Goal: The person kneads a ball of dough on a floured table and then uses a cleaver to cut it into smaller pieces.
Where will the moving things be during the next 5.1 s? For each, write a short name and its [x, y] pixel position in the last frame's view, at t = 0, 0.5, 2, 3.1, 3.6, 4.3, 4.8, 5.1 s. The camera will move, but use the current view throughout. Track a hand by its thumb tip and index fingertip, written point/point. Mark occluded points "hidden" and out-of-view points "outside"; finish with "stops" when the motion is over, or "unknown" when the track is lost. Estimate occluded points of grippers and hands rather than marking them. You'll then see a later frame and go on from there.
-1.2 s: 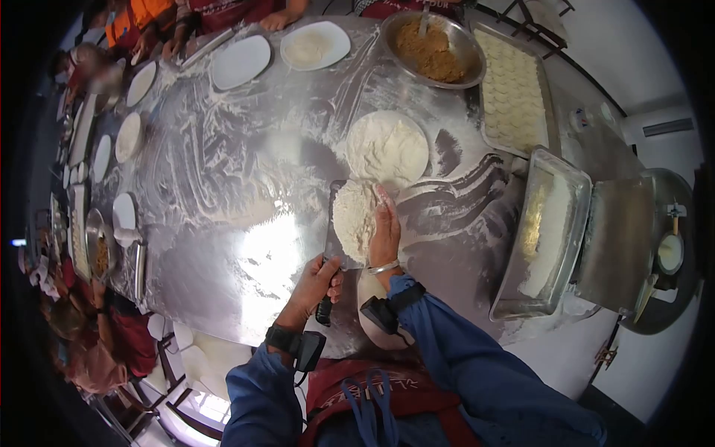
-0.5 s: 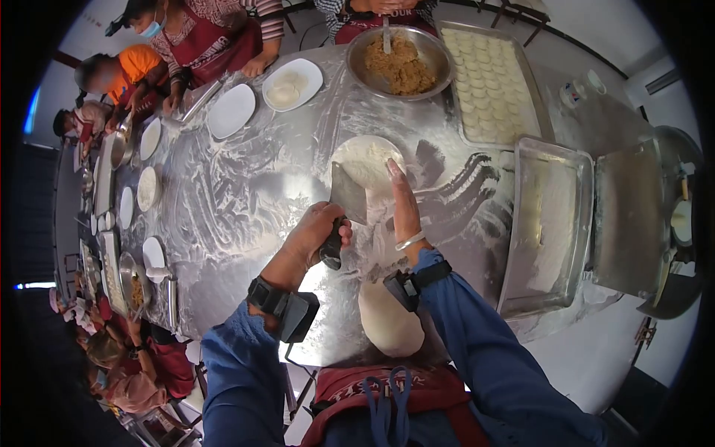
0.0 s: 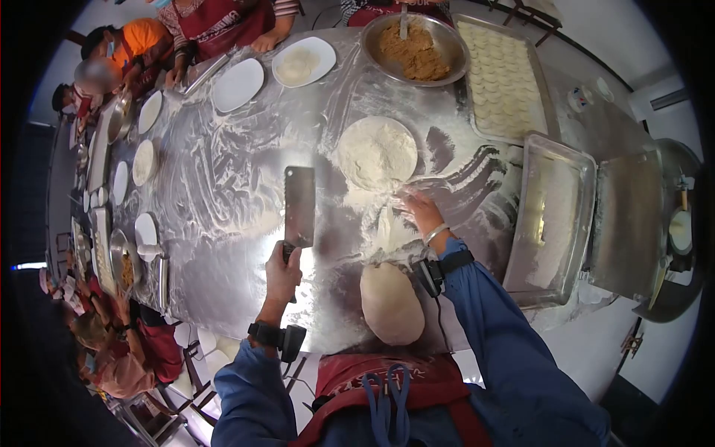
metal cleaver with black handle: [298, 215] [307, 181] [395, 212] [361, 144] [292, 251] [314, 268] [350, 297] [397, 309]
large oval ball of dough: [391, 304] [391, 304] [391, 304] [391, 304] [391, 304] [388, 297] [405, 295] [404, 293]
left hand: [299, 249]/[294, 251] [302, 210]/[301, 215] [382, 244]/[382, 233] [341, 187]/[333, 187] [298, 286]/[293, 287] [305, 307]/[299, 295] [336, 328]/[328, 326] [370, 341]/[362, 338]
right hand: [403, 196]/[401, 187] [407, 175]/[402, 167] [406, 207]/[420, 185] [412, 261]/[409, 247] [401, 236]/[396, 224] [382, 325]/[409, 288] [415, 327]/[430, 282] [415, 324]/[430, 276]

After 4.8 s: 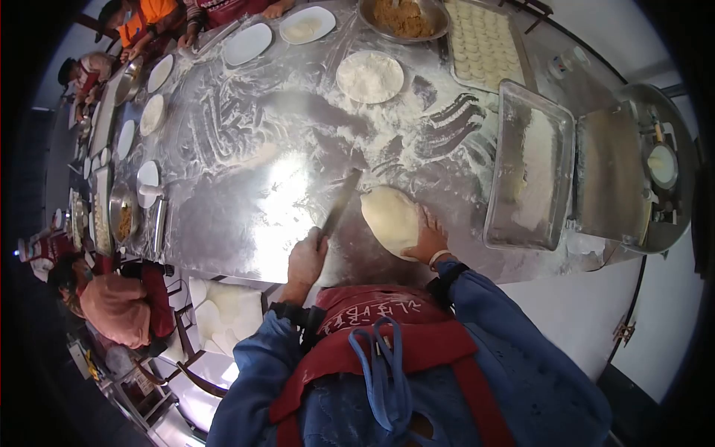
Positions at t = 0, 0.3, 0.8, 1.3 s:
metal cleaver with black handle: [340, 207] [384, 217] [387, 216] [385, 225]
left hand: [325, 238]/[318, 237] [358, 249]/[350, 247] [362, 246]/[356, 246] [369, 243]/[365, 242]

